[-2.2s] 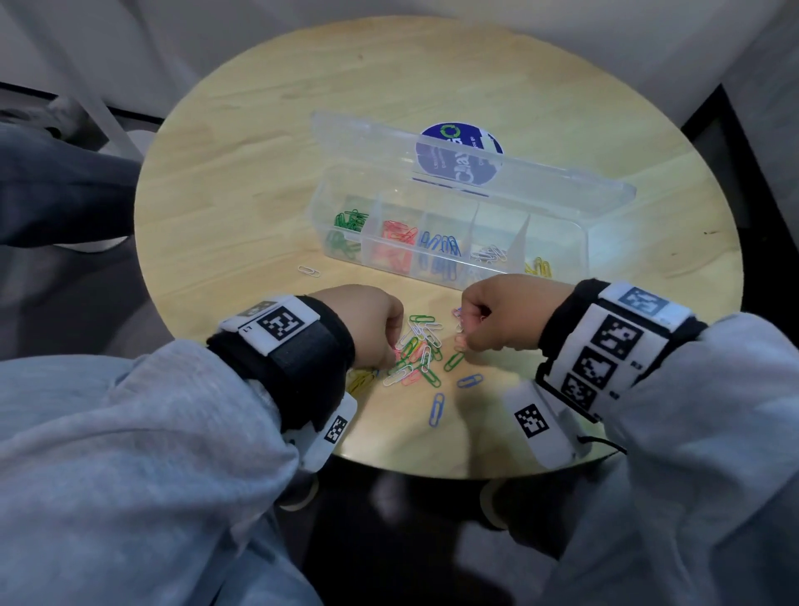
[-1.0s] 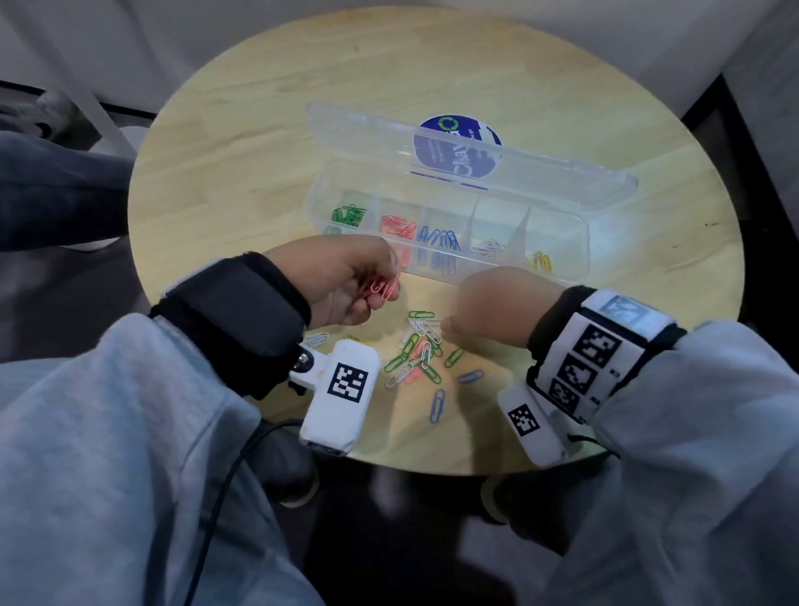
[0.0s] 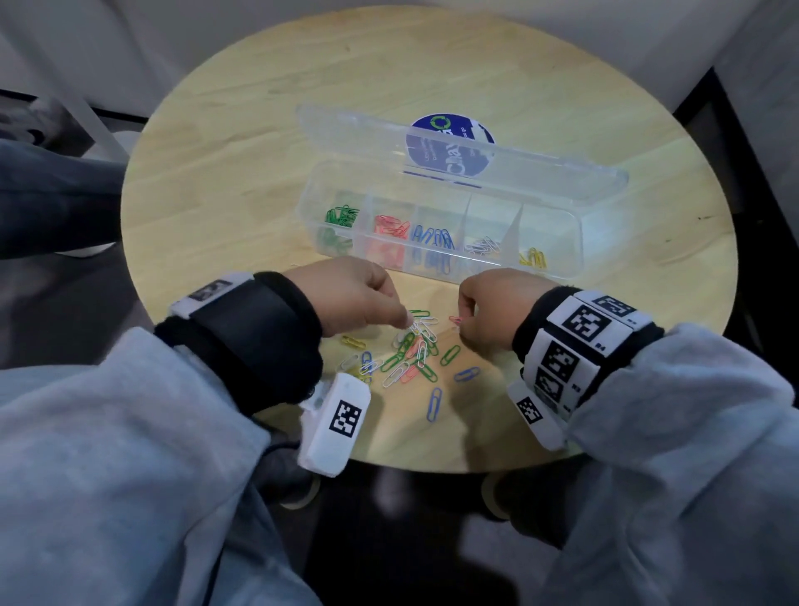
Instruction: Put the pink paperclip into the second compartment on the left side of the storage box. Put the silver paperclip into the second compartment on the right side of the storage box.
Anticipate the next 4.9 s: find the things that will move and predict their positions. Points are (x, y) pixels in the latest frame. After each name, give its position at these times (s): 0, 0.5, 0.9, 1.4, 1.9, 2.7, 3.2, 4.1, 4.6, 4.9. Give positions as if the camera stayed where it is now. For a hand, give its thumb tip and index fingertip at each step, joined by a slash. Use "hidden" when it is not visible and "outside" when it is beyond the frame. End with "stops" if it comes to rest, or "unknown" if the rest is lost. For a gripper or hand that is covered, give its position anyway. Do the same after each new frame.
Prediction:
bunch of pink paperclips: hidden hidden hidden hidden (297, 221) (341, 189) (371, 185) hidden hidden hidden
bunch of pink paperclips: hidden (476, 325) hidden hidden hidden (455, 226) (389, 221) hidden hidden hidden
left hand: (415, 323)/(394, 317) (413, 366)/(408, 358) (402, 356)/(402, 358) (323, 234)/(312, 220) (300, 213)/(332, 205) (321, 216)/(362, 162) (361, 192)/(386, 150) (291, 275)/(311, 264) (310, 289)/(309, 280) (319, 295)/(318, 293)
right hand: (459, 317)/(465, 319) (451, 312)/(459, 313) (432, 337)/(433, 328) (429, 328)/(426, 332) (449, 351)/(438, 356) (440, 200)/(425, 202) (434, 179)/(400, 163) (428, 324)/(389, 308) (431, 334)/(418, 321) (430, 332)/(425, 328)

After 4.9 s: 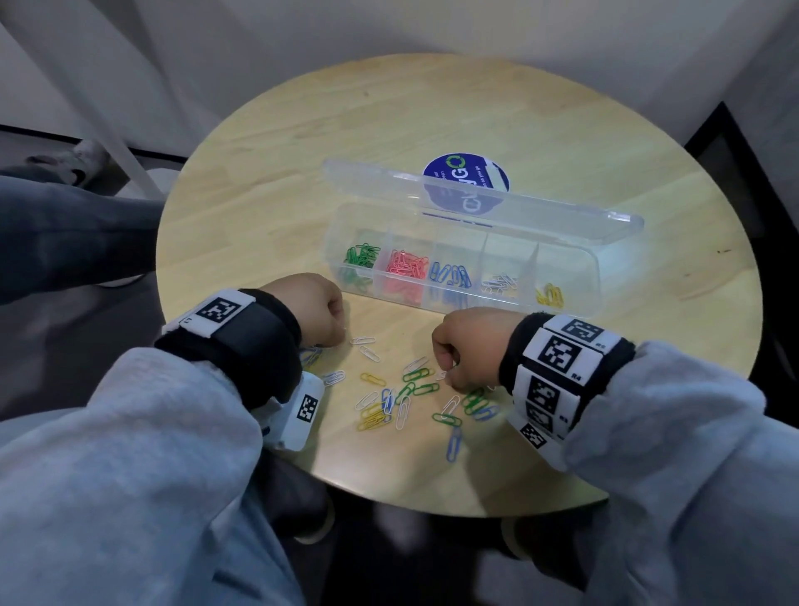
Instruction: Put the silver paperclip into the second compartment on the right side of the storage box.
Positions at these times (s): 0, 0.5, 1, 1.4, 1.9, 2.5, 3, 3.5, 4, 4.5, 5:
bunch of silver paperclips: hidden hidden (475, 357) (517, 356) hidden hidden hidden (457, 351) hidden hidden hidden
left hand: (340, 333)/(340, 331) (353, 321)/(377, 325) (375, 361)/(374, 354) (337, 332)/(343, 332) (347, 315)/(346, 323) (376, 339)/(349, 326) (366, 353)/(362, 353) (308, 300)/(295, 300) (314, 349)/(323, 341) (316, 337)/(317, 335) (317, 353)/(321, 354)
right hand: (449, 369)/(444, 365) (450, 374)/(451, 379) (473, 347)/(462, 354) (510, 341)/(502, 345) (478, 394)/(495, 375) (472, 389)/(466, 381) (469, 387)/(470, 393) (457, 364)/(450, 355) (431, 374)/(446, 375) (350, 389)/(337, 370) (338, 380)/(334, 374)

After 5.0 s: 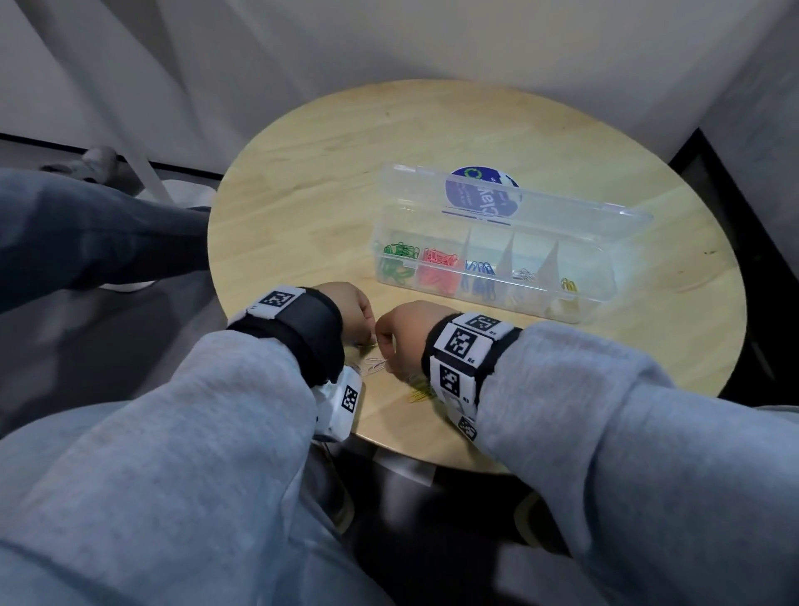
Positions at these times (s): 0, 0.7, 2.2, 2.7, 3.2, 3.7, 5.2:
bunch of silver paperclips: hidden hidden hidden (403, 311) hidden hidden (428, 325)
left hand: (367, 335)/(373, 334) (346, 311)/(356, 312) (383, 355)/(383, 359) (415, 313)/(416, 297) (429, 359)/(422, 356) (417, 359)/(410, 358) (450, 305)/(460, 323)
right hand: (389, 358)/(385, 353) (411, 373)/(414, 367) (469, 353)/(456, 336) (473, 337)/(462, 335) (468, 348)/(475, 352) (575, 316)/(573, 305) (529, 366)/(535, 355)

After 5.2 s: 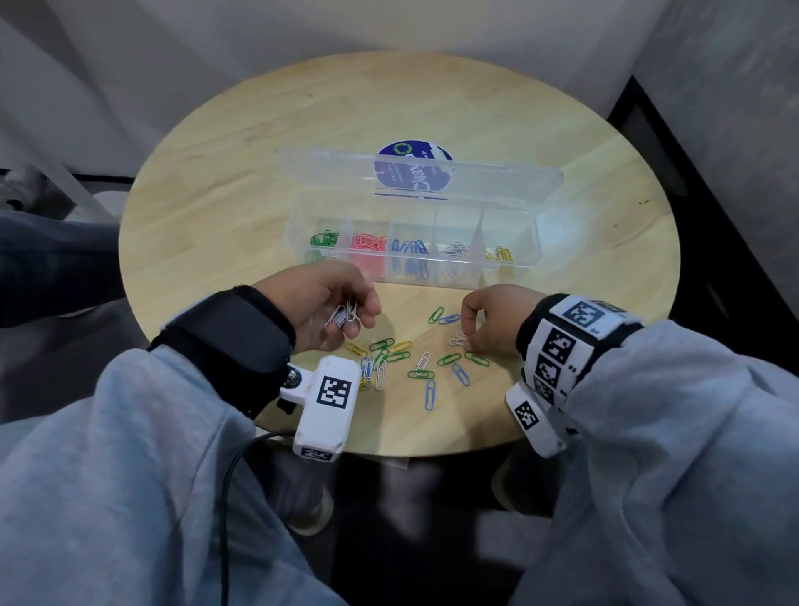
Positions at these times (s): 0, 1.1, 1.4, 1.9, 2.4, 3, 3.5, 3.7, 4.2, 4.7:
bunch of silver paperclips: (343, 316) (353, 306) (356, 303) (362, 294) hidden hidden (398, 301) (387, 287) (364, 278) (352, 277)
bunch of silver paperclips: hidden hidden hidden hidden hidden (585, 315) (564, 303) (552, 305) hidden hidden
left hand: (367, 291)/(374, 310) (376, 338)/(368, 339) (370, 294)/(363, 288) (366, 281)/(380, 283) (424, 332)/(400, 335) (428, 359)/(420, 356) (409, 291)/(410, 290) (398, 275)/(389, 268) (383, 267)/(371, 254) (374, 262)/(365, 260)
right hand: (464, 342)/(469, 330) (474, 348)/(475, 345) (465, 347)/(464, 329) (463, 334)/(463, 332) (471, 350)/(478, 350) (557, 304)/(571, 301) (559, 286)/(552, 288) (547, 279)/(554, 285) (504, 313)/(512, 303) (479, 316)/(501, 321)

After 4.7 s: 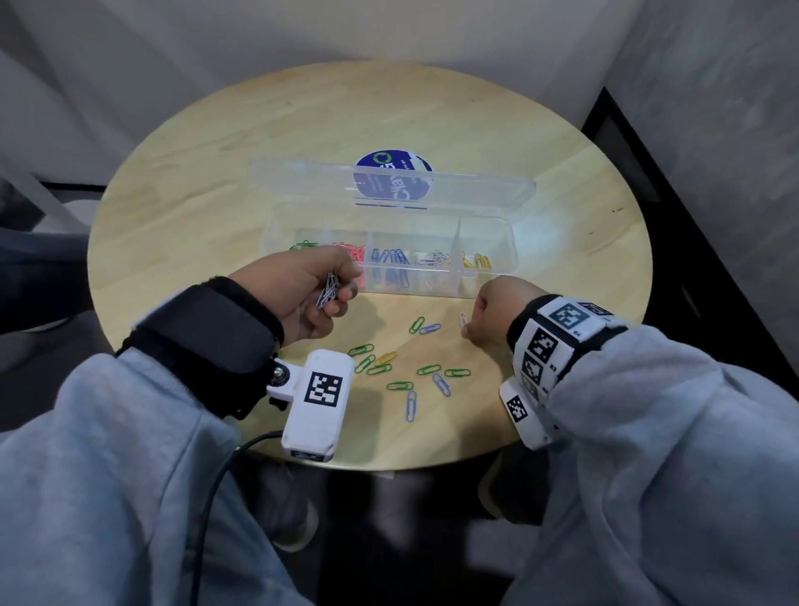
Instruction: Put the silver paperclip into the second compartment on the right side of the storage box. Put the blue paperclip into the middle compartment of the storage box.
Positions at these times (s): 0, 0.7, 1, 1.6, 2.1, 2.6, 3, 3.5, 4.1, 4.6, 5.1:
bunch of silver paperclips: (328, 290) (329, 288) (325, 296) (332, 290) (341, 289) (341, 293) (361, 265) (398, 232) (458, 256) hidden hidden
bunch of silver paperclips: hidden hidden (500, 337) hidden hidden hidden hidden (437, 251) hidden hidden hidden
left hand: (352, 274)/(341, 273) (353, 272)/(345, 273) (342, 277)/(366, 275) (315, 301)/(366, 271) (320, 307)/(372, 273) (336, 292)/(379, 271) (357, 262)/(395, 240) (389, 232)/(423, 208) (422, 253)/(456, 239) (410, 329)/(422, 312) (430, 330)/(433, 320)
right hand: (460, 325)/(481, 330) (486, 349)/(486, 345) (472, 336)/(476, 332) (451, 328)/(463, 323) (459, 338)/(464, 337) (450, 354)/(456, 349) (453, 254)/(462, 247) (476, 242)/(454, 224) (527, 303)/(518, 304) (534, 350)/(500, 324) (517, 339)/(505, 334)

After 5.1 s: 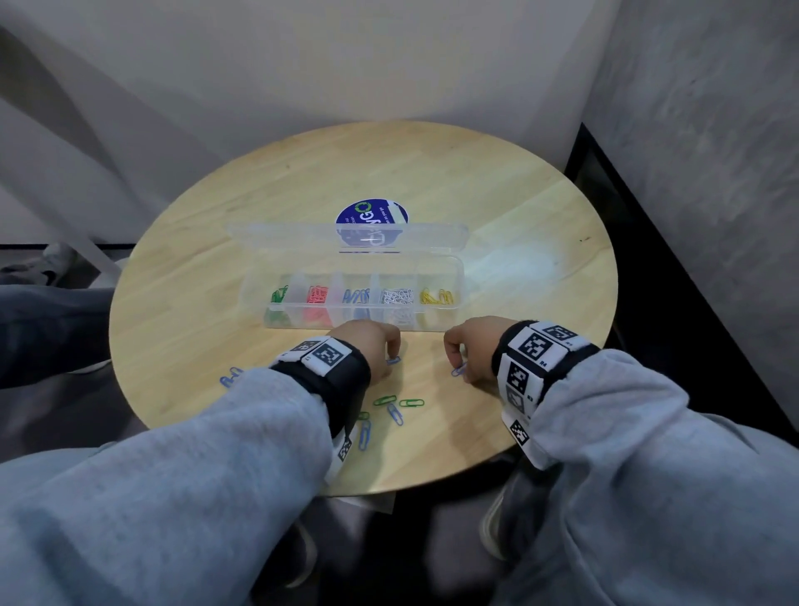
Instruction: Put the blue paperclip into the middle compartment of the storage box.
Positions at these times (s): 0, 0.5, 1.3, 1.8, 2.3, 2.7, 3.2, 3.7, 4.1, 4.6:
bunch of blue paperclips: (459, 369) (464, 365) (473, 359) (474, 359) (455, 339) hidden hidden hidden hidden (402, 375)
blue paperclip: (365, 435) (365, 434) (365, 432) (356, 407) (347, 379) (339, 356) hidden hidden hidden hidden
blue paperclip: (396, 414) (396, 414) (396, 415) (387, 420) (398, 432) (398, 432) (391, 432) hidden hidden hidden
left hand: (388, 362)/(394, 353) (389, 368)/(389, 367) (365, 435)/(395, 406) (387, 428)/(391, 405) (390, 426)/(384, 417) (351, 343)/(342, 335) (295, 368)/(288, 368) (309, 394)/(295, 392) (312, 398)/(309, 397) (310, 396)/(306, 402)
right hand: (472, 369)/(459, 364) (459, 377)/(478, 377) (463, 348)/(452, 357) (462, 345)/(453, 355) (440, 328)/(436, 336) (416, 391)/(426, 382) (388, 430)/(390, 416) (389, 408)/(386, 407) (390, 375)/(387, 373) (391, 372)/(385, 369)

